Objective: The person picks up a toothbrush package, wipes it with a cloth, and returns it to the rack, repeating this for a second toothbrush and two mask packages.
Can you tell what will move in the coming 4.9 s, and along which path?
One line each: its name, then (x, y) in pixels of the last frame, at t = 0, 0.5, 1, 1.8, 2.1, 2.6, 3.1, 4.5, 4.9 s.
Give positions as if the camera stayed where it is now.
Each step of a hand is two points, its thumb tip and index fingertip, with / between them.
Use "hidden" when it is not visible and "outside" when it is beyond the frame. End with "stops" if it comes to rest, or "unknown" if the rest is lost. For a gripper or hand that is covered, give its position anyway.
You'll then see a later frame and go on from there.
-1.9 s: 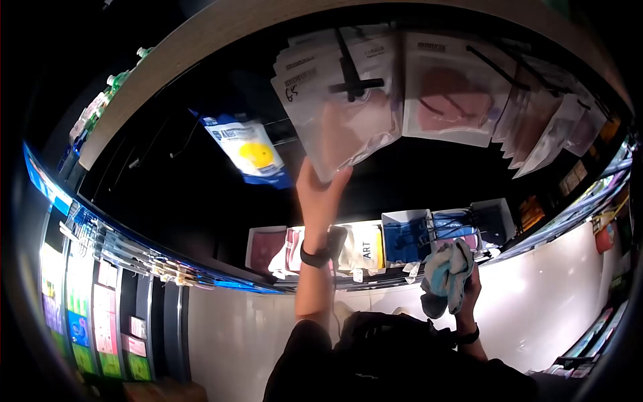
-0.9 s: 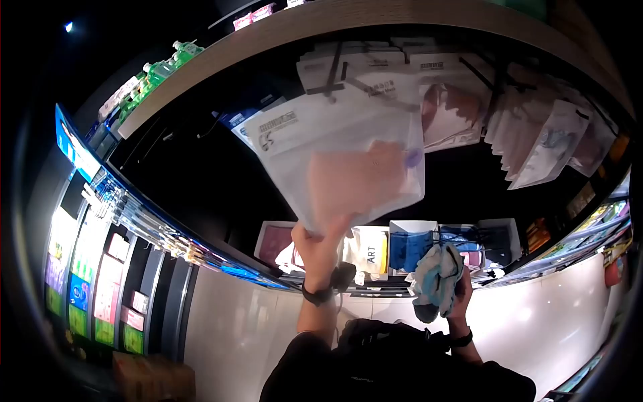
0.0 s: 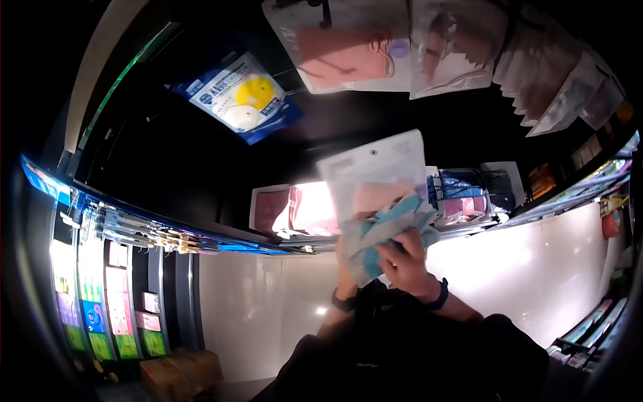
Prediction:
blue and gray striped cloth: (385, 231) (382, 211) (402, 189) (365, 233) (397, 197) (384, 213) (411, 228) hidden (404, 243)
peach mask package: (374, 184) (335, 188) (360, 183) (373, 191) (350, 191) (367, 192) (331, 206) (402, 239) (350, 159)
left hand: (372, 236)/(366, 225) (344, 236)/(337, 224) (364, 236)/(364, 226) (361, 237)/(358, 226) (354, 244)/(357, 235) (359, 243)/(357, 234) (327, 236)/(330, 225) (368, 257)/(371, 240) (331, 211)/(329, 194)
right hand: (386, 256)/(379, 246) (391, 231)/(385, 218) (409, 198)/(410, 181) (375, 243)/(372, 237) (405, 208)/(411, 190) (396, 220)/(398, 209) (395, 225)/(406, 200) (387, 241)/(392, 214) (405, 239)/(410, 215)

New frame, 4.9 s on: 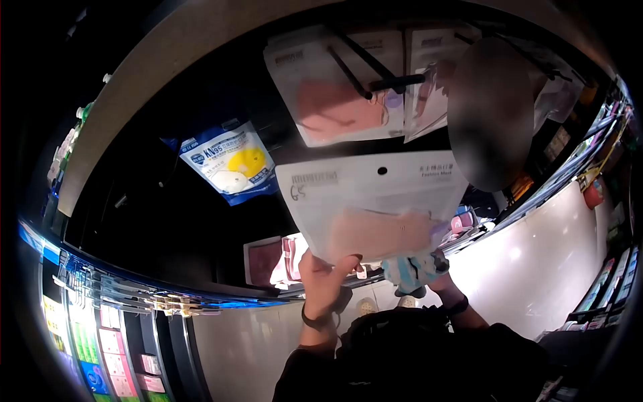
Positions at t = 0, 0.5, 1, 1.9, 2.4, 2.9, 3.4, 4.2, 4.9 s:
blue and gray striped cloth: (413, 272) (428, 264) (431, 261) (433, 271) (443, 262) (494, 239) (516, 224) (511, 220) (510, 223)
peach mask package: (372, 209) (364, 158) (369, 152) (329, 108) (348, 97) stops
pink mask package: (430, 85) (430, 85) (430, 85) (430, 85) (430, 85) (430, 85) (469, 94) (496, 99) (529, 135)
left hand: (354, 258)/(349, 243) (350, 223)/(334, 202) (355, 211)/(341, 193) (334, 154)/(314, 149) (394, 181)/(390, 172) (447, 147)/(409, 122) (440, 138)/(422, 134) (464, 138)/(451, 128) (490, 186)/(462, 176)
right hand: (413, 268)/(412, 246) (428, 264)/(433, 244) (433, 261)/(437, 244) (438, 262)/(448, 245) (446, 257)/(452, 242) (497, 234)/(494, 218) (519, 218)/(514, 203) (514, 214)/(508, 197) (512, 216)/(507, 205)

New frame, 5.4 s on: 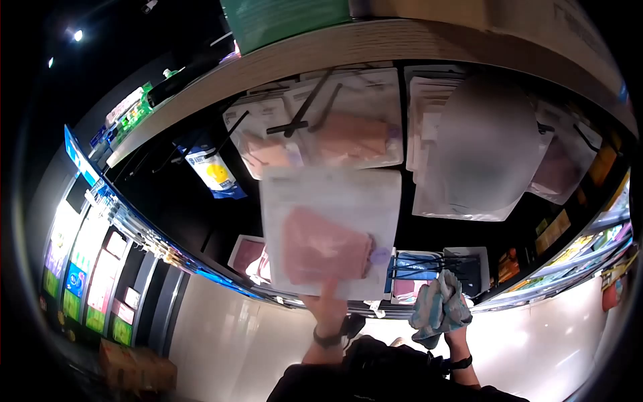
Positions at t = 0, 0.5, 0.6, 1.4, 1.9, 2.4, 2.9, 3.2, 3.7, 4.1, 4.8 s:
blue and gray striped cloth: (440, 308) (389, 299) (375, 303) (372, 304) (357, 320) (352, 305) (367, 293) (358, 337) (399, 323) (432, 308) (438, 309)
pink mask package: (330, 233) (408, 261) (403, 260) (369, 271) (376, 283) (343, 280) (314, 283) (321, 275) (389, 306) (338, 244) (312, 193)
left hand: (328, 279)/(306, 257) (389, 317)/(388, 296) (381, 312)/(380, 290) (355, 322)/(360, 300) (352, 325)/(358, 300) (335, 322)/(338, 303) (322, 317)/(322, 303) (321, 304)/(323, 285) (372, 328)/(374, 297) (344, 293)/(330, 263) (331, 245)/(308, 215)
right hand: (441, 304)/(448, 287) (389, 313)/(386, 295) (373, 316)/(362, 305) (379, 313)/(377, 298) (362, 329)/(361, 319) (359, 314)/(363, 301) (378, 296)/(383, 279) (359, 312)/(367, 293) (413, 304)/(417, 281) (434, 305)/(436, 283) (445, 308)/(449, 286)

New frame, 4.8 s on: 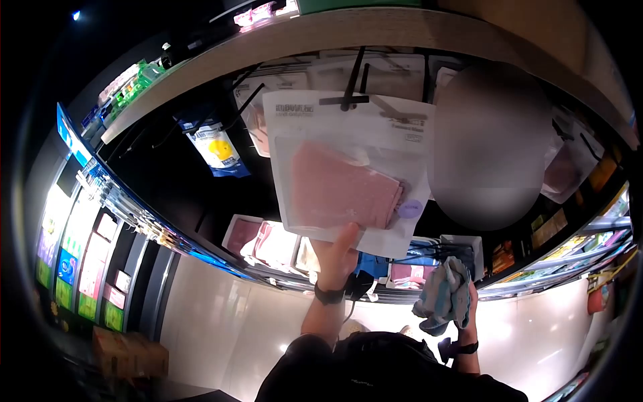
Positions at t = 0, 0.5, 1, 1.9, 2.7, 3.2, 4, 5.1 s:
blue and gray striped cloth: (444, 294) (442, 298) (452, 307) (485, 311) (498, 307) (498, 303) (499, 277) (441, 283)
pink mask package: (349, 173) (359, 154) (370, 127) (363, 112) stops
gray-blue mask package: hidden hidden hidden (494, 174) (515, 191) (534, 197) (490, 256) (437, 260)
left hand: (352, 228)/(326, 195) (362, 189)/(341, 165) (388, 166)/(384, 162) (452, 221)/(436, 210) (475, 229)/(457, 203) (473, 239)/(460, 226) (446, 287)/(441, 273) (413, 298)/(423, 280)
right hand: (451, 293)/(454, 272) (446, 297)/(455, 274) (456, 307)/(466, 284) (490, 309)/(495, 287) (503, 304)/(505, 285) (506, 295)/(505, 277) (516, 270)/(519, 253) (441, 291)/(449, 273)

